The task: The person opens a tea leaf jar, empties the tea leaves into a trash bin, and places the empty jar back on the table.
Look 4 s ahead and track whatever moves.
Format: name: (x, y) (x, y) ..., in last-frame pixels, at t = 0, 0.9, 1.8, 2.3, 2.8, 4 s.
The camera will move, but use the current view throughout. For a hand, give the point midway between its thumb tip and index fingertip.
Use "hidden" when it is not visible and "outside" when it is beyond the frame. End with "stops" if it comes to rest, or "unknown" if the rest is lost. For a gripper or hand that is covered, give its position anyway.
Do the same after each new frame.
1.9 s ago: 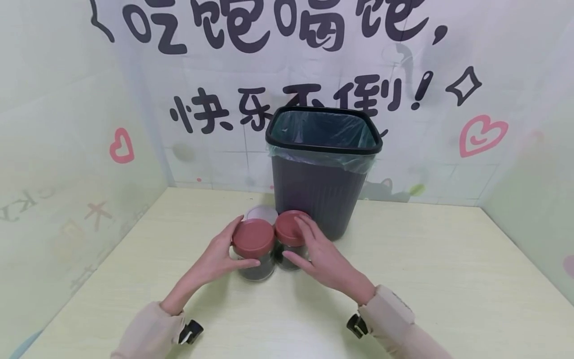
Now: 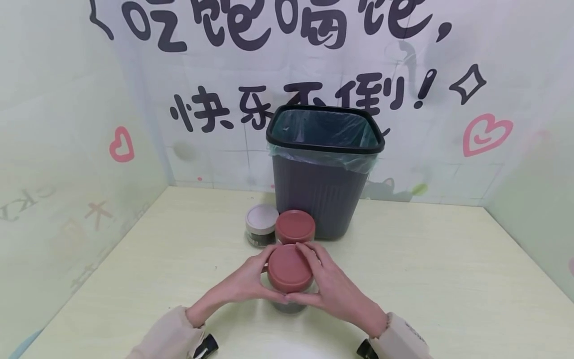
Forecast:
clear tea jar: (290, 289) (303, 291) (313, 293) stops
red jar lid: (291, 266) (304, 268) (317, 270) stops
left hand: (282, 270) (297, 274) (309, 281) stops
right hand: (282, 270) (290, 267) (300, 267) stops

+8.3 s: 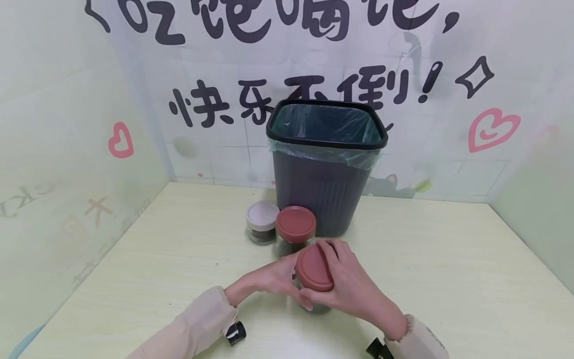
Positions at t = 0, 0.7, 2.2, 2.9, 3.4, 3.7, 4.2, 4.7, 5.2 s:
red jar lid: (317, 266) (318, 265) (335, 254) (366, 251) (367, 253) (365, 250) stops
right hand: (301, 265) (300, 264) (320, 250) (354, 250) (355, 254) (353, 253) (352, 249) (351, 247) (355, 241)

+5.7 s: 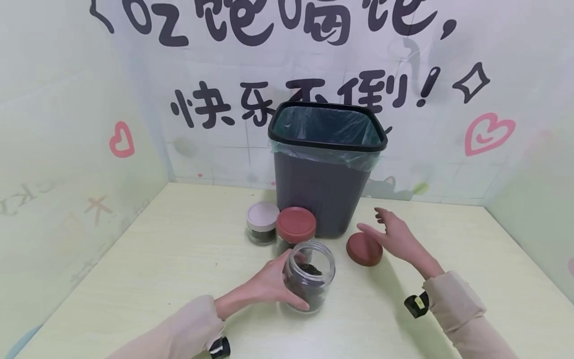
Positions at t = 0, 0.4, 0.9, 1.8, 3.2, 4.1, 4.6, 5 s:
clear tea jar: (309, 277) (285, 256) (247, 189) (251, 107) (290, 97) (301, 98) (305, 93) (306, 91)
left hand: (299, 280) (278, 258) (241, 190) (238, 111) (275, 91) (292, 99) (300, 91) (304, 90)
right hand: (360, 216) (368, 192) (379, 150) (364, 136) stops

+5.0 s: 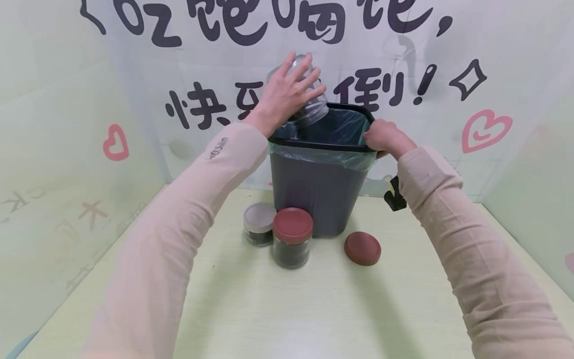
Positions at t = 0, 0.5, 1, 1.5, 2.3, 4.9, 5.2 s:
clear tea jar: (300, 91) (304, 90) (302, 97) (302, 103) (297, 104) (301, 96) (294, 88)
left hand: (299, 90) (302, 92) (299, 100) (296, 107) (293, 111) (302, 94) (288, 80)

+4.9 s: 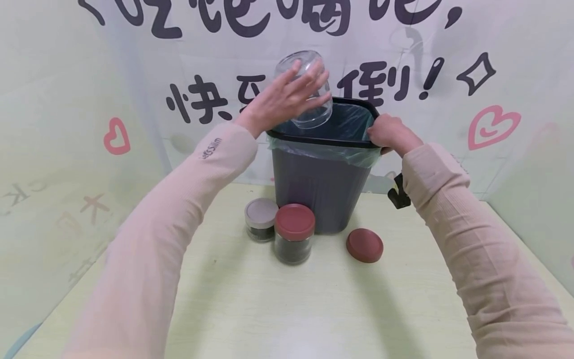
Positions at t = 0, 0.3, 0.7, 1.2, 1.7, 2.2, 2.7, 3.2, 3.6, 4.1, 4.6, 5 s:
clear tea jar: (304, 90) (297, 82) (284, 71) (250, 76) (221, 114) (236, 183) (261, 249) (294, 276) (317, 277) (333, 270) (347, 257) (357, 251)
left hand: (305, 89) (291, 74) (273, 77) (244, 80) (218, 115) (229, 184) (254, 247) (286, 273) (306, 276) (319, 271) (330, 262) (340, 255)

